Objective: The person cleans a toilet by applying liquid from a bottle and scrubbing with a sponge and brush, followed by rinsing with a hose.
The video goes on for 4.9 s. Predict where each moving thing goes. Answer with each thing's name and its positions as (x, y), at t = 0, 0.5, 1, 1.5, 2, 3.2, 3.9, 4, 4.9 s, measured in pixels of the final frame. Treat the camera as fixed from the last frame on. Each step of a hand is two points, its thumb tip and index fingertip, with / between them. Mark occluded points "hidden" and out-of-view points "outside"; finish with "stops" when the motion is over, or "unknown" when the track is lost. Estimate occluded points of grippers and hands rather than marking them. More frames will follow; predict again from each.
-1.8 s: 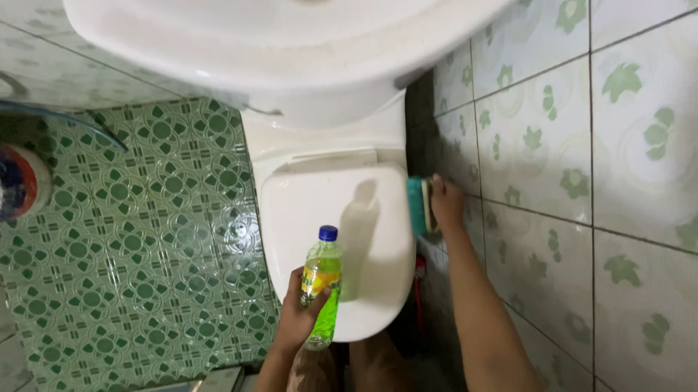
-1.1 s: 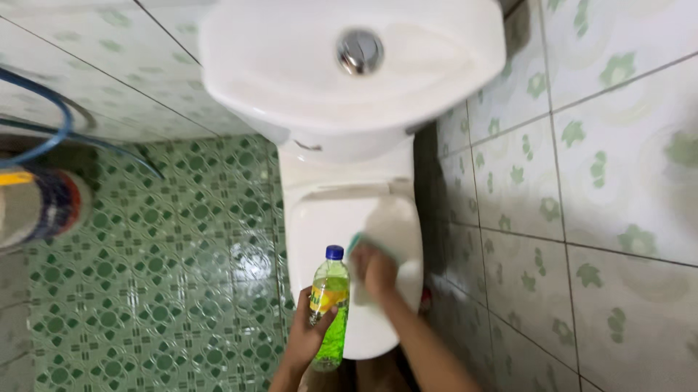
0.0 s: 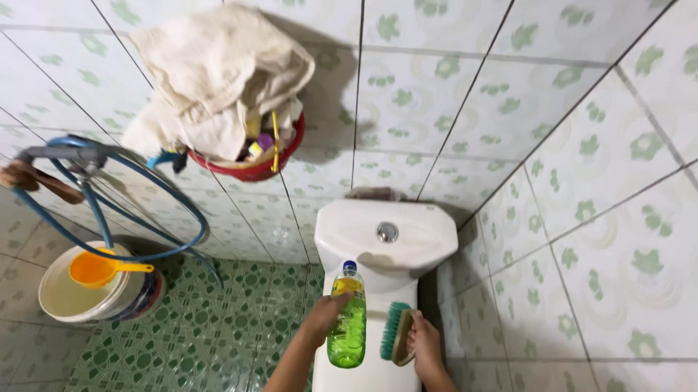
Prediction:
plastic bottle of green liquid with blue cap: (347, 316) (343, 270) (308, 226) (317, 211) (369, 219) (327, 279) (334, 273) (336, 274) (329, 282)
scrub brush with teal bristles: (398, 333) (406, 281) (408, 277) (418, 280) (432, 287) (405, 258) (407, 250) (411, 236) (429, 238)
left hand: (350, 292)/(349, 300) (355, 258)/(346, 263) (328, 221)/(326, 220) (337, 207)/(335, 206) (386, 220)/(387, 217) (331, 278)/(324, 267) (340, 274)/(331, 262) (341, 275)/(333, 262) (334, 283)/(325, 271)
right hand: (418, 310)/(415, 327) (429, 264)/(425, 278) (432, 260)/(428, 274) (441, 263)/(437, 277) (458, 272)/(452, 286) (410, 247)/(412, 230) (414, 244)/(416, 234) (416, 228)/(418, 221) (430, 223)/(430, 222)

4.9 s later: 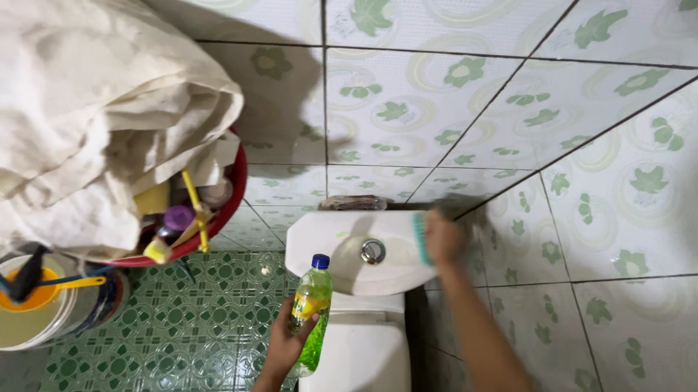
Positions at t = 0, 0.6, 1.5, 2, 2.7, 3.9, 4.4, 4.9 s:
plastic bottle of green liquid with blue cap: (311, 314) (291, 318) (292, 325) (291, 325) (282, 333) (273, 342) (260, 342) (262, 339)
scrub brush with teal bristles: (424, 238) (375, 216) (367, 226) (350, 230) (364, 230) (324, 249) (301, 258) (296, 242)
left hand: (317, 316)/(305, 297) (295, 320)/(284, 301) (296, 327)/(284, 306) (297, 328)/(284, 307) (288, 336)/(276, 316) (279, 345)/(268, 326) (266, 343)/(255, 324) (267, 340)/(253, 322)
right hand: (424, 220)/(425, 218) (369, 214)/(368, 209) (366, 225)/(368, 217) (350, 230)/(355, 221) (360, 235)/(364, 222) (318, 250)/(328, 243) (304, 249)/(308, 250) (292, 241)/(297, 239)

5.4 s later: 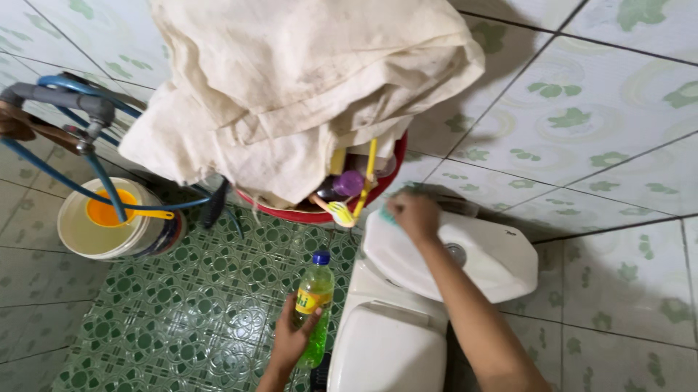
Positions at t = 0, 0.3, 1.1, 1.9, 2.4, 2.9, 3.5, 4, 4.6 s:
plastic bottle of green liquid with blue cap: (313, 308) (328, 312) (358, 327) (356, 334) (351, 334) (346, 332) (336, 335) (316, 352) (303, 362)
scrub brush with teal bristles: (394, 212) (461, 226) (476, 255) (491, 239) (481, 237) (427, 231) (398, 247) (405, 298) (401, 291)
left hand: (320, 311)/(310, 292) (335, 314)/(324, 294) (366, 330)/(352, 305) (363, 337)/(350, 313) (357, 337)/(346, 314) (353, 333)/(342, 311) (342, 338)/(331, 314) (322, 353)/(309, 332) (308, 367)/(297, 349)
right hand: (388, 203)/(398, 206) (453, 213)/(463, 214) (476, 248)/(487, 250) (480, 234)/(493, 233) (473, 233)/(483, 226) (418, 234)/(427, 232) (390, 246)/(400, 245) (386, 312)/(388, 300) (387, 309)/(389, 298)

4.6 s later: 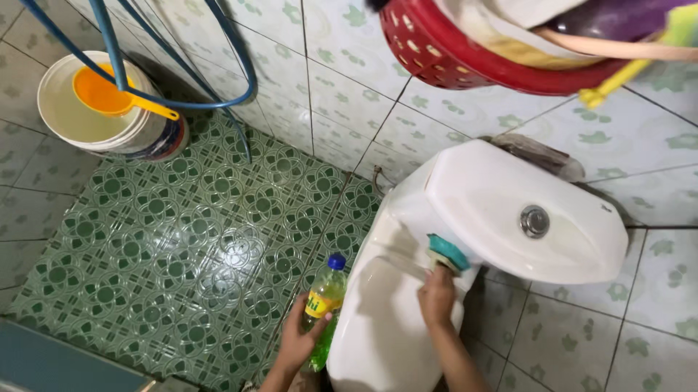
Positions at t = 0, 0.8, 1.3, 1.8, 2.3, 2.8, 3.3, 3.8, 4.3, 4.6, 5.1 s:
plastic bottle of green liquid with blue cap: (324, 310) (371, 259) (391, 287) (409, 292) (413, 290) (438, 307) (479, 324) (387, 314) (365, 310) (367, 306) (337, 293)
scrub brush with teal bristles: (446, 254) (437, 263) (457, 313) (478, 323) (481, 319) (502, 328) (519, 335) (486, 278) (515, 295) (439, 247) (440, 247)
left hand: (330, 317)/(319, 295) (379, 266)/(362, 243) (413, 278)/(386, 268) (428, 276)/(414, 276) (429, 282)/(415, 276) (446, 312)/(432, 288) (487, 331)/(471, 303) (394, 324)/(383, 297) (371, 320)/(359, 296) (372, 315)/(363, 291) (343, 305)/(332, 282)
right hand: (425, 271)/(431, 259) (426, 273)/(431, 275) (457, 311)/(455, 320) (478, 321)/(472, 329) (479, 318)/(474, 324) (500, 328)/(494, 334) (522, 340)/(515, 340) (473, 294)/(476, 290) (498, 309)/(502, 301) (420, 260)/(427, 262) (422, 257)/(428, 257)

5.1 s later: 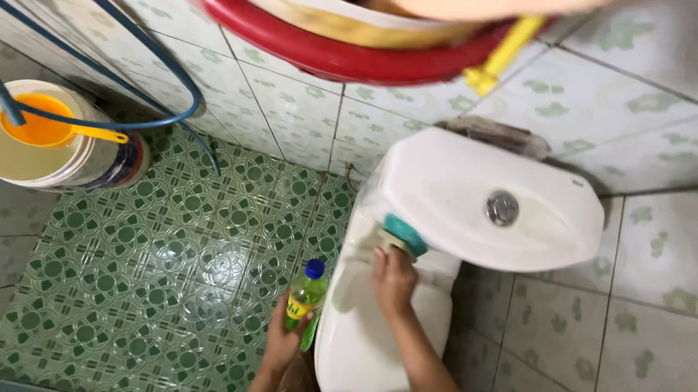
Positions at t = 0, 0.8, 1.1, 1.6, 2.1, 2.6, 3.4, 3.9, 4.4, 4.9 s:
plastic bottle of green liquid with blue cap: (304, 302) (287, 284) (281, 283) (277, 284) (272, 284) (273, 284) (278, 287) (280, 287) (277, 291) (269, 290)
scrub brush with teal bristles: (401, 237) (377, 210) (376, 221) (374, 208) (377, 206) (393, 232) (356, 210) (357, 195) (366, 183) (393, 122)
left hand: (312, 313)/(298, 290) (295, 293)/(278, 271) (289, 292)/(272, 271) (283, 292)/(265, 272) (280, 292)/(262, 273) (280, 292)/(259, 273) (285, 296)/(264, 277) (288, 296)/(272, 278) (285, 299)/(265, 281) (278, 297)/(258, 279)
right hand: (384, 251)/(390, 250) (353, 216)/(363, 219) (354, 224)/(364, 220) (352, 215)/(360, 211) (356, 213)/(362, 208) (370, 236)/(378, 231) (347, 210)/(357, 213) (329, 204)/(328, 195) (336, 177)/(335, 171) (357, 125)/(360, 131)

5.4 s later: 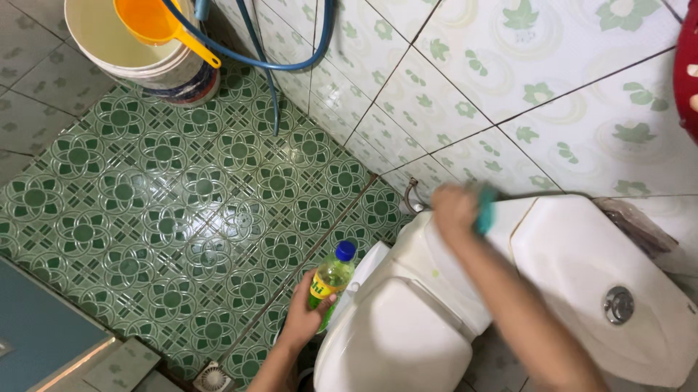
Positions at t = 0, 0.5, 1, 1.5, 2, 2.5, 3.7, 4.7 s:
plastic bottle of green liquid with blue cap: (328, 286) (328, 286) (328, 286) (329, 285) (322, 289) (320, 296) (356, 313) (403, 365)
scrub brush with teal bristles: (479, 209) (445, 233) (435, 236) (440, 227) (475, 216) (431, 257) (424, 258) hidden
left hand: (335, 297)/(320, 270) (335, 297)/(319, 270) (334, 297)/(320, 270) (334, 296)/(321, 271) (327, 300)/(312, 274) (326, 308)/(313, 281) (360, 325)/(347, 295) (406, 378)/(406, 347)
right hand: (451, 198)/(451, 202) (420, 220)/(423, 221) (410, 227)/(411, 230) (416, 211)/(417, 216) (445, 198)/(445, 202) (413, 269)/(412, 256) (430, 277)/(426, 261) (514, 358)/(510, 359)

